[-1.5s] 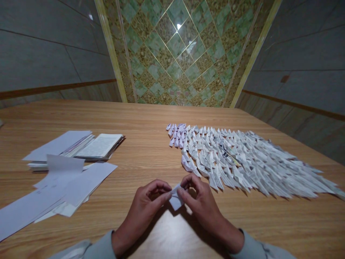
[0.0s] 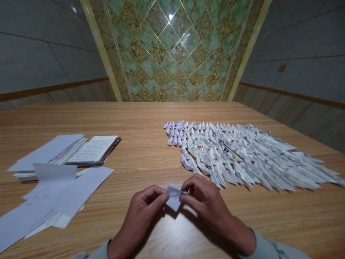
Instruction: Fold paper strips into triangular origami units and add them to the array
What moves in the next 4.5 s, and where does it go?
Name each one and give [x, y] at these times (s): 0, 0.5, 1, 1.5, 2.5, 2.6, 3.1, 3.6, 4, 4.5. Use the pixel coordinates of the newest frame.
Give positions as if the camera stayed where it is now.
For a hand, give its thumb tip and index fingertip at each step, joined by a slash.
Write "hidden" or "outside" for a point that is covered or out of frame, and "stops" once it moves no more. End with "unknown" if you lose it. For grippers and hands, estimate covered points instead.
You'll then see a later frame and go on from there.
left hand: [170, 195]/[168, 205] [171, 195]/[167, 208] [171, 193]/[165, 206] [171, 194]/[168, 205] [174, 199]/[171, 202] [174, 200]/[171, 203] [172, 207]/[172, 210] [169, 202]/[166, 210] [167, 204]/[165, 210] [166, 206]/[164, 212]
right hand: [181, 194]/[182, 195] [182, 193]/[184, 199] [183, 195]/[185, 191] [179, 200]/[178, 192] [174, 202]/[177, 197] [173, 203]/[178, 203] [176, 198]/[179, 205] [176, 203]/[180, 206] [177, 200]/[178, 200] [176, 200]/[177, 198]

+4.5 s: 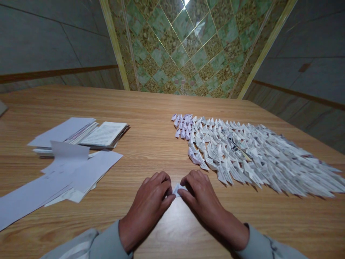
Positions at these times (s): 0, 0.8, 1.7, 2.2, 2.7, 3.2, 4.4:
left hand: [171, 195]/[170, 200] [179, 189]/[175, 190] [179, 187]/[177, 188] [176, 187]/[177, 193] [174, 184]/[172, 193] [176, 189]/[175, 195] [172, 181]/[169, 189]
right hand: [181, 191]/[182, 188] [182, 185]/[186, 189] [182, 188]/[183, 188] [183, 189]/[184, 191] [186, 189]/[186, 190] [186, 191]/[186, 192] [191, 188]/[194, 198]

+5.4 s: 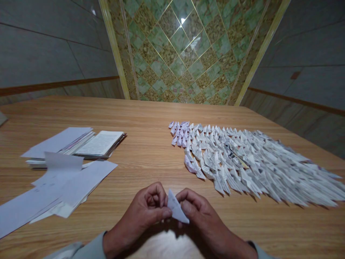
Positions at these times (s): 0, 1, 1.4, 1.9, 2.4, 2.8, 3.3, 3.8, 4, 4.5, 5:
small folded paper origami unit: [176, 209] [174, 206] [171, 204] [173, 207] [175, 202] [174, 207] [176, 210] [180, 204] [181, 207] [181, 212] [181, 219]
left hand: [172, 211]/[157, 207] [176, 215]/[176, 197] [176, 204]/[173, 182] [174, 213]/[176, 184] [180, 209]/[178, 212] [180, 212]/[177, 220] [181, 213]/[178, 223] [179, 209]/[175, 219] [180, 212]/[176, 222] [180, 217]/[182, 210] [180, 218]/[179, 222]
right hand: [181, 203]/[175, 211] [185, 207]/[178, 213] [181, 207]/[174, 208] [175, 209]/[176, 209] [178, 205]/[180, 208] [176, 205]/[179, 215] [177, 204]/[182, 215] [183, 194]/[183, 203] [182, 194]/[187, 207] [179, 203]/[184, 212] [178, 205]/[185, 213]

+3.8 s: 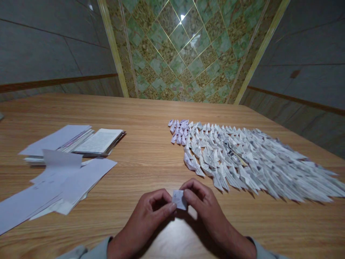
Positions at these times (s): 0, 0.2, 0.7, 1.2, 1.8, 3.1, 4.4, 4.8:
small folded paper origami unit: [180, 200] [181, 203] [181, 208] [181, 214] [175, 208] [176, 206] [175, 200] [175, 211]
left hand: [179, 205]/[175, 214] [180, 208]/[176, 217] [180, 213]/[181, 206] [180, 214]/[179, 218] [174, 200]/[172, 208] [176, 204]/[176, 208] [173, 198]/[172, 206] [176, 206]/[174, 218]
right hand: [182, 190]/[183, 200] [181, 191]/[187, 203] [179, 199]/[183, 208] [177, 201]/[184, 209] [179, 201]/[183, 211] [179, 201]/[182, 209] [179, 201]/[180, 206] [175, 207]/[179, 214]

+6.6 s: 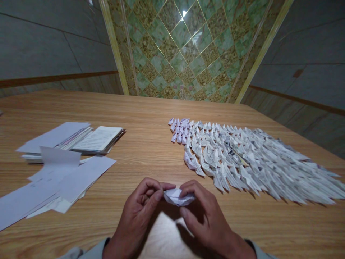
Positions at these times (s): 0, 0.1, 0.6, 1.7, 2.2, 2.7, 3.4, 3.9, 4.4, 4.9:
small folded paper origami unit: [178, 197] [178, 197] [174, 200] [173, 196] [168, 191] [158, 178] [164, 126] [168, 128] hidden hidden
left hand: [163, 188]/[161, 195] [163, 188]/[161, 195] [173, 203]/[168, 197] [167, 191]/[166, 198] [164, 186]/[163, 193] [147, 177]/[149, 173] [146, 188]/[150, 193] [145, 186]/[149, 194] [147, 188]/[151, 196] [146, 187]/[151, 196]
right hand: [183, 207]/[181, 204] [182, 204]/[184, 206] [178, 206]/[178, 200] [183, 198]/[186, 211] [184, 192]/[182, 209] [174, 184]/[165, 187] [162, 134]/[165, 130] [169, 132]/[171, 128] unknown

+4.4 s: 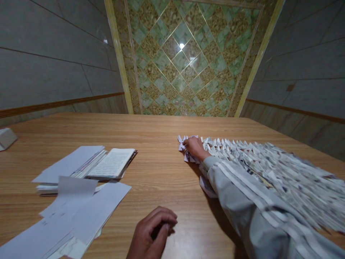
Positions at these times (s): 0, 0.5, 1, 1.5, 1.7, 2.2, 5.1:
small white paper rectangle: [78, 188] [78, 188] [78, 188] [78, 188] [78, 188] [78, 188] [141, 151]
left hand: [172, 221]/[176, 231] [172, 220]/[177, 231] [170, 222]/[176, 231] [169, 222]/[176, 230] [169, 221]/[175, 231] [170, 223]/[177, 232] [142, 167]/[136, 164]

